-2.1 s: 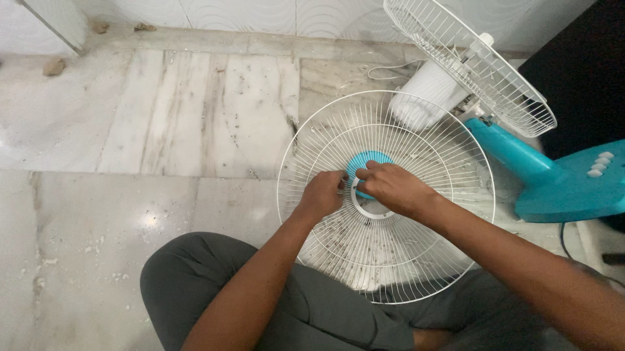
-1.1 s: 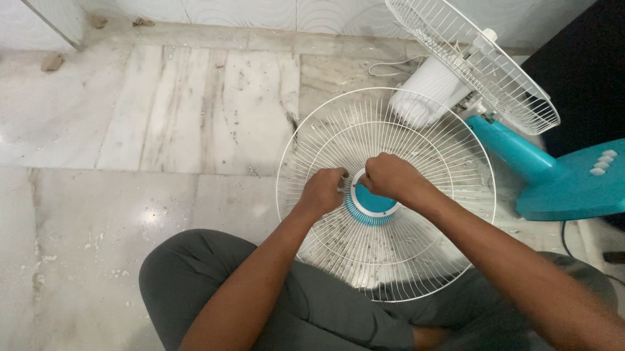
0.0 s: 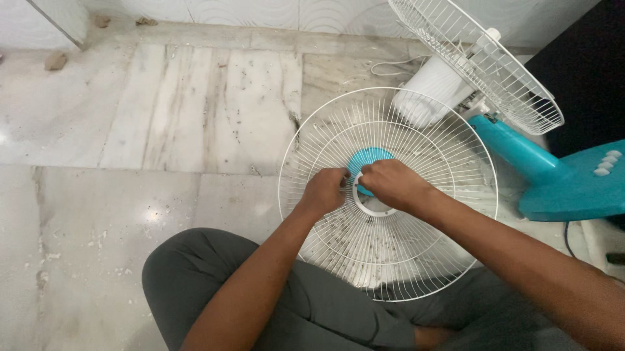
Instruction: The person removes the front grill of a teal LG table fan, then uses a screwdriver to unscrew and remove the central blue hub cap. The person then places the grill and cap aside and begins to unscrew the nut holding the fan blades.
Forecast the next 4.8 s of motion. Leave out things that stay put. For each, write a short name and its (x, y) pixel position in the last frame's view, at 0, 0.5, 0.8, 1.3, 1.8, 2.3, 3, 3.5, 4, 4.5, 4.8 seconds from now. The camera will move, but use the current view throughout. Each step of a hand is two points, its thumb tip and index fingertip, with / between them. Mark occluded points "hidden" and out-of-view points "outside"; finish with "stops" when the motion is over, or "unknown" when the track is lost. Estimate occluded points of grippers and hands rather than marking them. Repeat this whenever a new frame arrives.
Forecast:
right hand: (377, 191)/(369, 185) (369, 185)/(366, 177) (366, 185)/(374, 182) (374, 188)/(365, 183) (372, 182)/(358, 182) (369, 182)/(372, 180) (369, 189)/(376, 180) (377, 191)/(371, 185) (374, 188)/(380, 188) (372, 193)/(365, 178) (365, 184)/(381, 186)

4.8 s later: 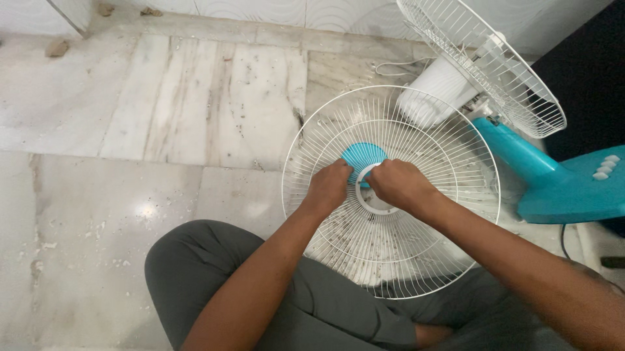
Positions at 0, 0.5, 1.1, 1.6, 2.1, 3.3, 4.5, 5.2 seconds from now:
left hand: (340, 180)/(350, 174) (340, 180)/(350, 172) (341, 180)/(350, 173) (341, 183)/(350, 171) (354, 186)/(354, 176) stops
right hand: (367, 182)/(383, 185) (377, 186)/(364, 180) (375, 190)/(369, 181) (373, 190)/(380, 189) (381, 195)/(383, 187) stops

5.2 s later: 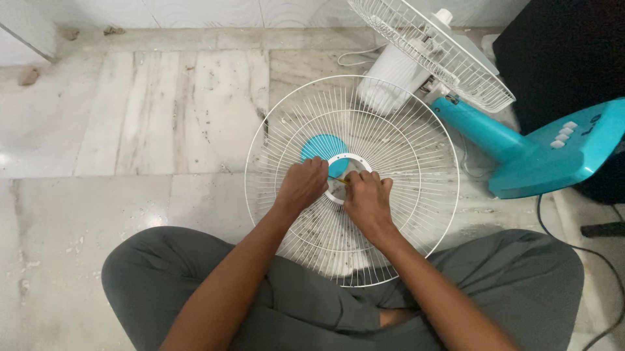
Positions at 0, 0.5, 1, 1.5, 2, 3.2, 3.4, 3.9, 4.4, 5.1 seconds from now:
white wire front grill: (350, 179) (351, 180) (347, 178) (342, 182) (342, 182) (346, 181) (345, 169) (293, 138) (209, 139) (184, 162)
yellow-handled screwdriver: (346, 182) (349, 184) (351, 180) (349, 182) (353, 181) (454, 182) (460, 170) (395, 174) (373, 181) (371, 181)
left hand: (323, 181)/(318, 173) (326, 181)/(319, 172) (322, 166)/(310, 166) (182, 161)/(175, 161) (184, 171)/(186, 165) (255, 160)/(252, 158) (253, 145)/(246, 146) (189, 123)/(194, 130) (95, 136)/(108, 139) (82, 161)/(54, 163)
right hand: (348, 188)/(348, 182) (350, 189)/(350, 183) (353, 187)/(355, 181) (347, 189)/(348, 180) (351, 188)/(352, 178) (441, 181)/(438, 181) (447, 171)/(440, 174) (382, 170)/(376, 171) (354, 181)/(350, 173) (355, 185)/(351, 181)

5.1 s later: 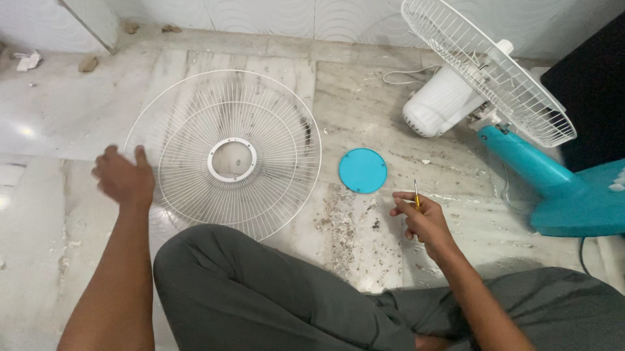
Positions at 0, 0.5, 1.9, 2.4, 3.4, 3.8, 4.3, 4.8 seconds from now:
white wire front grill: (229, 159) (228, 154) (214, 144) (215, 132) (225, 128) stops
round blue hub cap: (362, 171) (362, 171) (362, 171) (362, 171) (365, 175) (320, 102) (218, 125) (240, 125)
yellow-handled screwdriver: (417, 201) (422, 200) (423, 200) (423, 200) (434, 199) (437, 196) (431, 197) (490, 184)
left hand: (141, 149)/(116, 147) (250, 182)/(233, 159) (240, 164)/(234, 155) (238, 150)/(235, 144) (347, 198)/(355, 191) (302, 133)/(310, 130) (221, 139)/(218, 140) (258, 138)/(253, 137)
right hand: (400, 203)/(395, 198) (403, 201)/(399, 196) (406, 200)/(401, 196) (405, 201)/(401, 197) (415, 196)/(411, 193) (419, 195)/(415, 193) (415, 194)/(412, 191) (482, 170)/(480, 165)

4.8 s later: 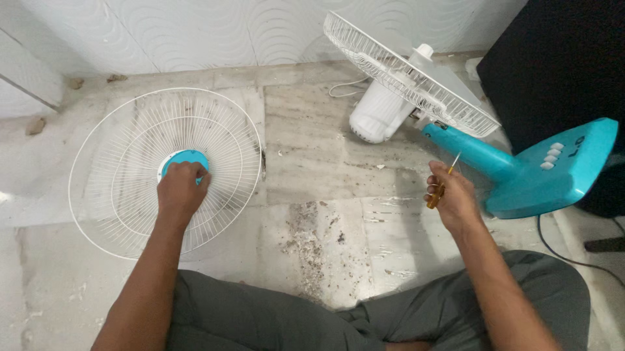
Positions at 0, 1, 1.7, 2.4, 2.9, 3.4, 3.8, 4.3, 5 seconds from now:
teal LG table fan: (459, 143) (467, 146) (462, 149) (446, 161) (450, 155) (456, 171) (449, 169) stops
translucent three-blade fan rotor: (417, 65) (417, 65) (395, 86) (375, 141) (382, 143) (383, 162) (379, 161) (375, 166) (375, 166)
white blade nut: (424, 52) (424, 52) (398, 72) (374, 132) (383, 133) (383, 151) (380, 151) (380, 160) (380, 162)
left hand: (207, 177)/(202, 178) (309, 173)/(306, 170) (277, 140)/(289, 129) (275, 180)/(284, 184) (281, 181)/(267, 148) (284, 216)/(261, 173) (297, 189)/(285, 147) (376, 203)/(358, 150) (375, 205)/(358, 152)
right hand: (431, 171)/(429, 166) (513, 142)/(468, 158) (504, 145)/(473, 148) (491, 140)/(468, 168) (525, 144)/(499, 166) (391, 180)/(406, 148) (378, 162)/(387, 141) (371, 169)/(378, 149) (369, 169)/(380, 150)

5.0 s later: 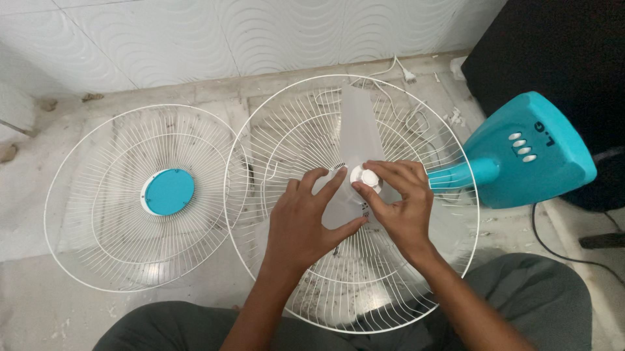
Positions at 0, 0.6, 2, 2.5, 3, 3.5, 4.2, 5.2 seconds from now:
left hand: (365, 225)/(344, 170) (354, 230)/(345, 171) (331, 227)/(342, 169) (339, 233)/(342, 174) (346, 236)/(340, 177) (365, 227)/(336, 178) (388, 226)/(337, 182) (389, 241)/(352, 201)
right hand: (356, 187)/(366, 167) (357, 188)/(365, 168) (366, 200)/(359, 172) (362, 201)/(360, 175) (359, 201)/(359, 176) (357, 192)/(364, 168) (358, 183)/(367, 162) (352, 181)/(366, 164)

